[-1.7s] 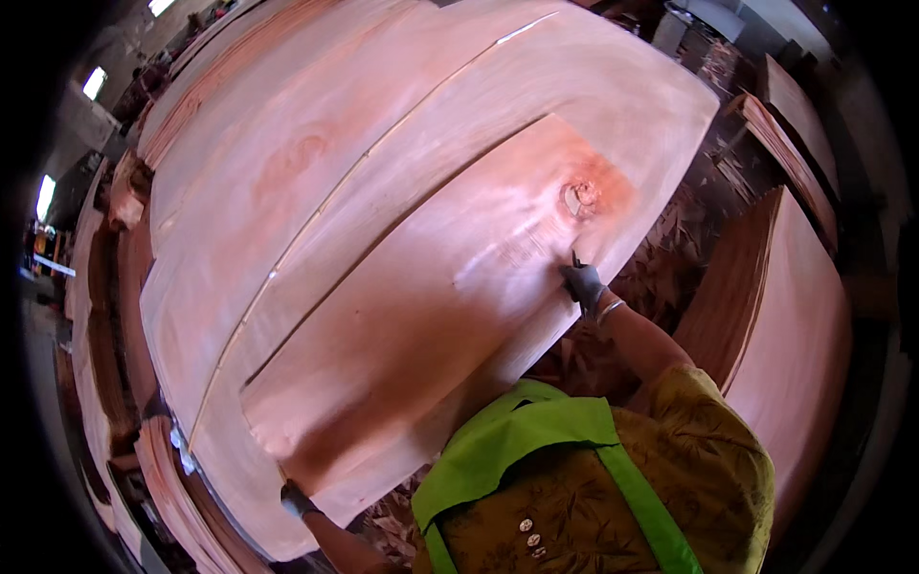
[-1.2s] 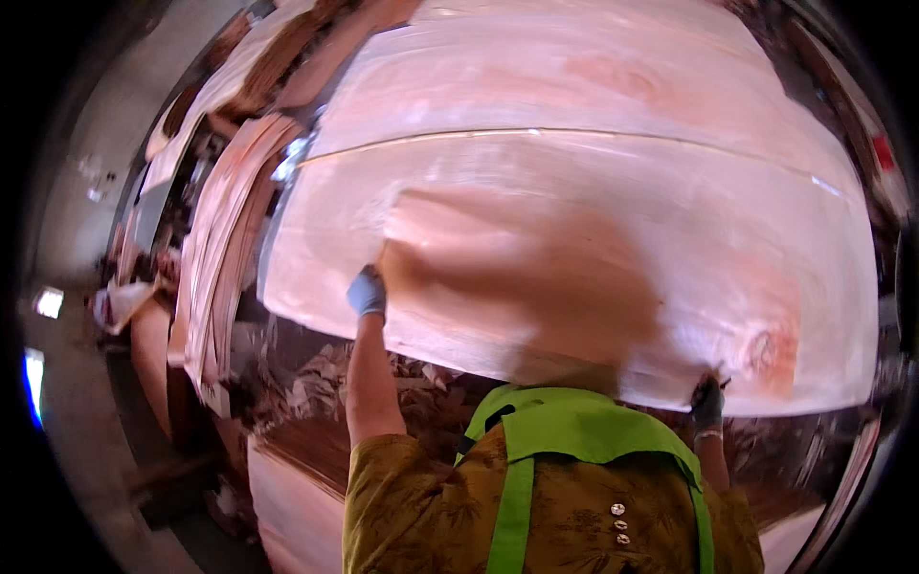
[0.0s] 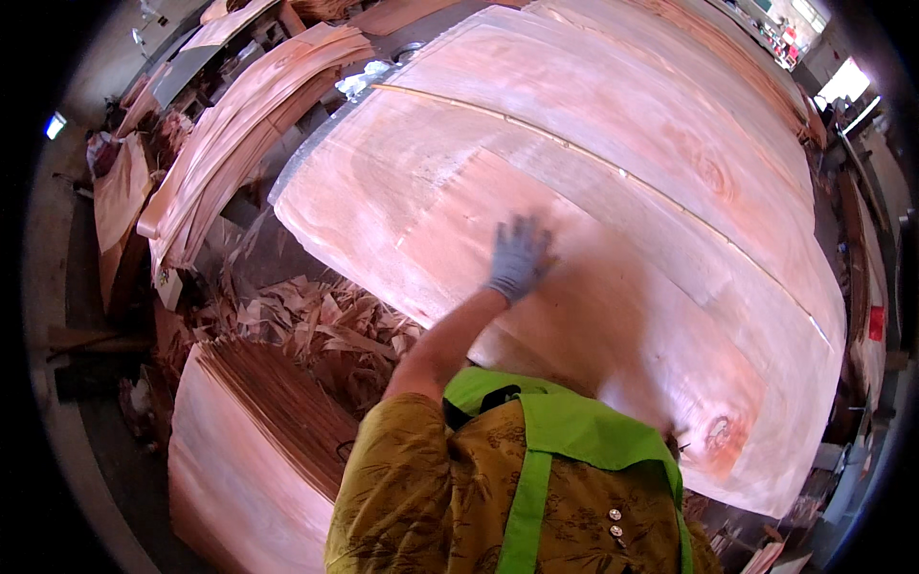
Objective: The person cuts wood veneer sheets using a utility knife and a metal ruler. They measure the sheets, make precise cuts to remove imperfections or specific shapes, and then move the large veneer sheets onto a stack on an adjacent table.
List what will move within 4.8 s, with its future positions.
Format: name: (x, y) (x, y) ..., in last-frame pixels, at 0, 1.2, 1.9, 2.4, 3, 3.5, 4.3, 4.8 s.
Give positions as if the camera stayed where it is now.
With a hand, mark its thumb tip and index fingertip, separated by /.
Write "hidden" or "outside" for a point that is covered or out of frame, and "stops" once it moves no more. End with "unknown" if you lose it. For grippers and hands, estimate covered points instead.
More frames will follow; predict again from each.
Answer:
utility knife: hidden (473, 222) (465, 233) (468, 256) (581, 379) (607, 387) (707, 413) (758, 430)
left hand: (553, 262)/(548, 227) (444, 218)/(443, 201) (448, 212)/(442, 187) (461, 246)/(458, 219) (451, 243)/(457, 219) (583, 341)/(593, 310) (597, 351)/(607, 323) (594, 352)/(601, 326)
right hand: (669, 431)/(666, 436) (482, 236)/(484, 227) (466, 244)/(471, 240) (473, 267)/(480, 262) (593, 392)/(587, 381) (617, 387)/(616, 387) (715, 419)/(712, 415) (761, 432)/(759, 425)

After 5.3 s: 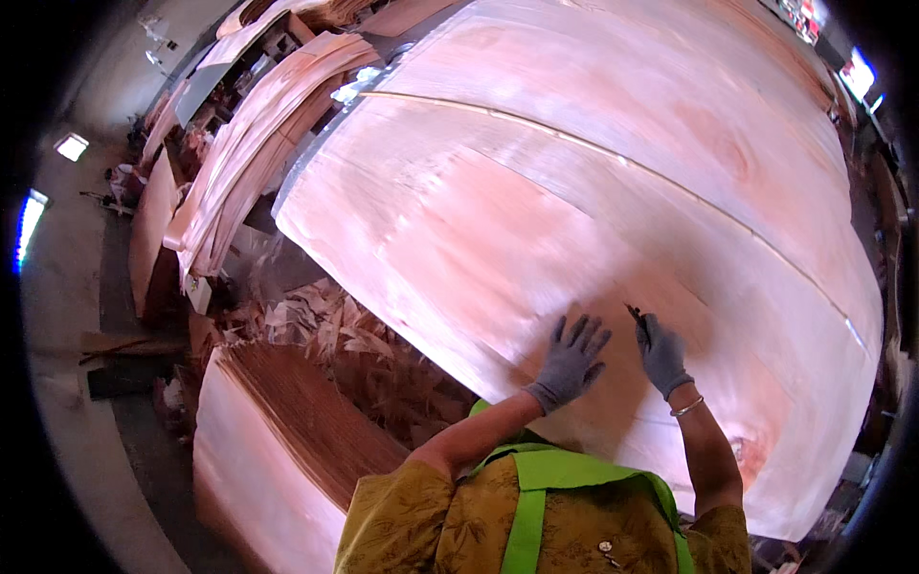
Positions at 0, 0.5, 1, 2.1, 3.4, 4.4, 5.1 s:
utility knife: (636, 316) (442, 202) (433, 199) (656, 280) (757, 412) (767, 383) (750, 366)
left hand: (597, 362)/(605, 329) (439, 224)/(436, 210) (437, 225)/(432, 207) (453, 207)/(451, 185) (632, 277)/(645, 251) (634, 280)/(648, 253) (648, 287)/(659, 259)
right hand: (640, 326)/(640, 322) (456, 208)/(458, 206) (447, 201)/(451, 202) (658, 285)/(667, 287) (757, 418)/(754, 415) (770, 399)/(775, 389) (758, 374)/(762, 366)

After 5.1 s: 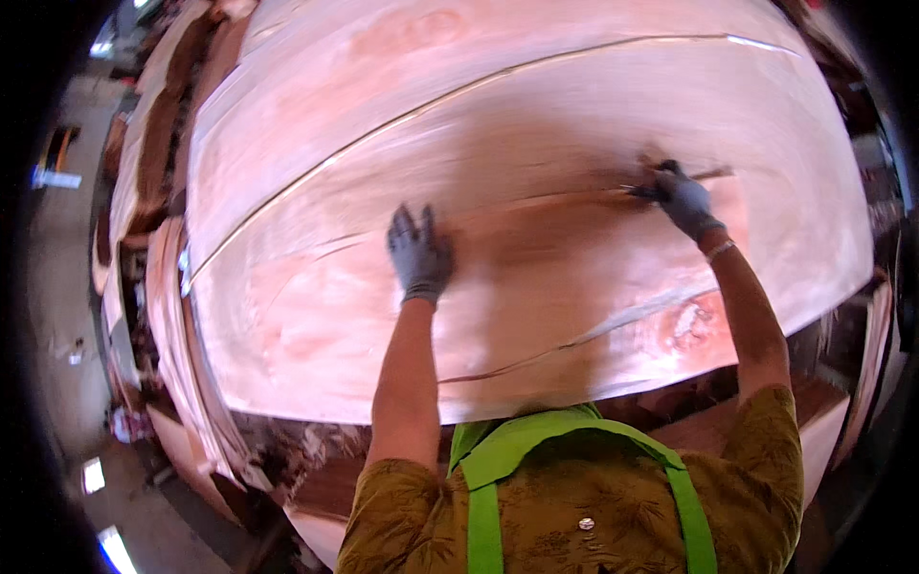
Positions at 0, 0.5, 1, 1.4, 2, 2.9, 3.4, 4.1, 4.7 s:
utility knife: (640, 191) (632, 334) (650, 386) (662, 371) (517, 285) (525, 282) (526, 269) (210, 91) (74, 163)
curved veneer offcut strip: (603, 191) (527, 246) (471, 369) (465, 368) (428, 374) (360, 409) (348, 473) hidden hidden
white tape strip: hidden hidden hidden hidden hidden hidden hidden (76, 123) (66, 165)
left hand: (445, 234)/(427, 206) (461, 237)/(413, 206) (414, 230)/(419, 215) (424, 233)/(430, 216) (405, 340)/(407, 317) (241, 441)/(240, 436) (344, 483)/(344, 481) (200, 347)/(184, 335) (161, 310)/(151, 298)
right hand: (657, 191)/(655, 179) (642, 338)/(626, 337) (632, 378)/(619, 380) (644, 364)/(641, 368) (527, 306)/(536, 295) (523, 304)/(534, 284) (530, 292)/(538, 275) (205, 125)/(220, 105) (81, 182)/(86, 175)

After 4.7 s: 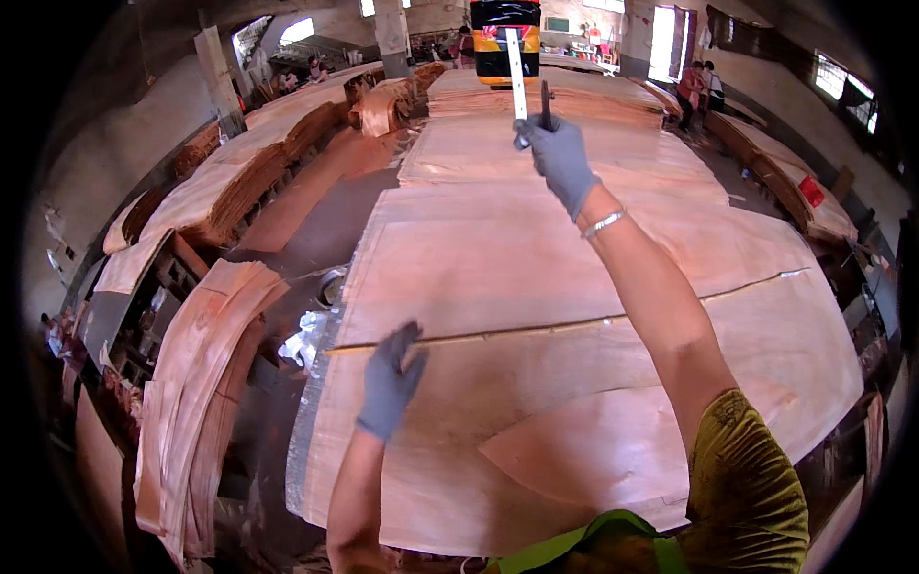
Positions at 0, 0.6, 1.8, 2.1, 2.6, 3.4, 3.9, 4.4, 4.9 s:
utility knife: (546, 106) (610, 431) (508, 493) (517, 480) (453, 488) (617, 520) (652, 444) (640, 396) (716, 375)
white tape strip: (517, 86) (586, 408) (491, 477) (494, 466) (445, 487) (615, 516) (643, 442) (632, 403) (711, 376)
left hand: (427, 352)/(417, 326) (580, 278)/(587, 281) (486, 440)/(485, 436) (474, 433)/(489, 423) (464, 453)/(491, 457) (584, 512)/(603, 503) (591, 433)/(600, 420) (602, 407)/(618, 395) (653, 400)/(671, 383)
right hand: (517, 125)/(520, 130) (585, 452)/(574, 456) (494, 501)/(492, 508) (497, 484)/(501, 480) (441, 500)/(438, 494) (599, 525)/(598, 519) (636, 453)/(633, 459) (625, 404)/(625, 411) (704, 388)/(702, 392)

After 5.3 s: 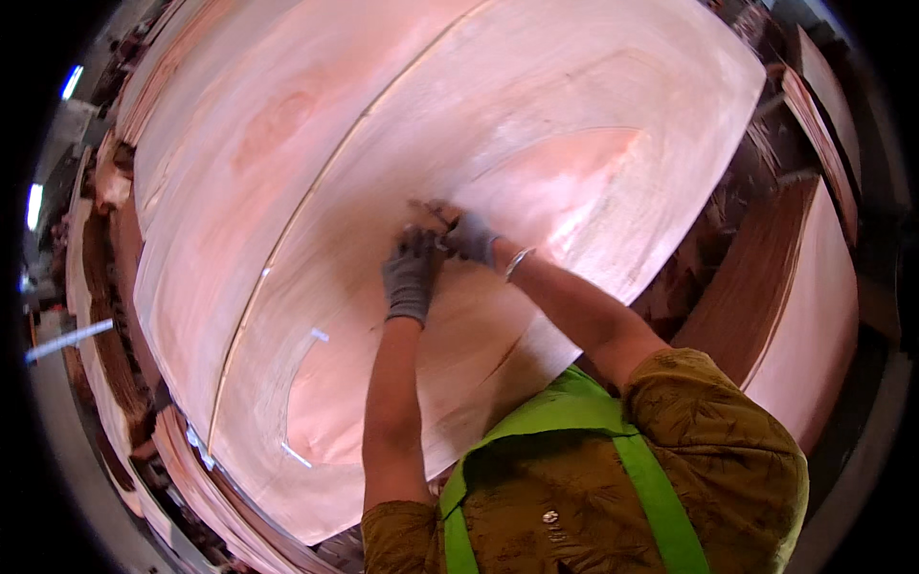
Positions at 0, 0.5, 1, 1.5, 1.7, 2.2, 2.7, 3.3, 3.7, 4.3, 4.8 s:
utility knife: (437, 215) (562, 219) (573, 226) (577, 222) (602, 237) (539, 261) (320, 344) (645, 199) (631, 152) (642, 195) (584, 321)
white tape strip: (445, 247) (562, 243) (564, 242) (565, 241) (565, 250) stops
white tape strip: (69, 340) (69, 340) (69, 340) (69, 340) (69, 340) (66, 373) (295, 344) (629, 187) (613, 135) (610, 142) (621, 135)
left hand: (430, 258)/(434, 233) (487, 252)/(501, 224) (306, 305)/(283, 292) (89, 345)/(83, 360) (63, 333)/(60, 348) (54, 363)/(54, 357) (290, 353)/(286, 323) (582, 188)/(591, 174) (595, 161)/(610, 139) (589, 158)/(614, 152) (560, 345)/(572, 316)
right hand: (431, 240)/(423, 215) (551, 238)/(552, 232) (583, 238)/(584, 226) (579, 238)/(585, 242) (594, 253)/(596, 259) (546, 277)/(546, 269) (323, 355)/(303, 325) (648, 210)/(641, 206) (626, 152)/(620, 150) (637, 205)/(627, 207) (655, 378)/(656, 372)

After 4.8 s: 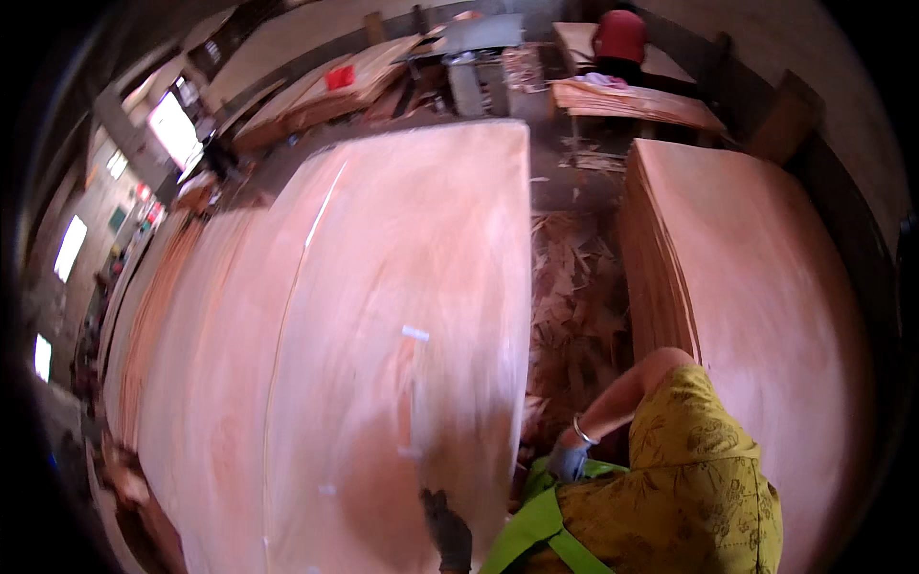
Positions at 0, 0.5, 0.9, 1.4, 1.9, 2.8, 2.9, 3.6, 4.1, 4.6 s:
utility knife: (460, 489) outside outside outside outside outside outside outside outside outside
small veneer patch piece: (373, 466) (373, 466) (373, 466) (373, 466) (373, 466) (373, 466) (373, 466) (373, 466) (373, 466) outside
large veneer sheet: (302, 387) (302, 387) (302, 387) (302, 387) (302, 387) (302, 387) (302, 387) outside outside outside
long thin bamboo stick: (273, 380) (273, 380) (273, 380) (273, 380) (273, 380) (273, 380) (273, 380) outside outside hidden
left hand: (450, 514)/(440, 493) outside outside outside unknown
right hand: (573, 484)/(577, 476) outside outside outside outside outside outside outside outside outside

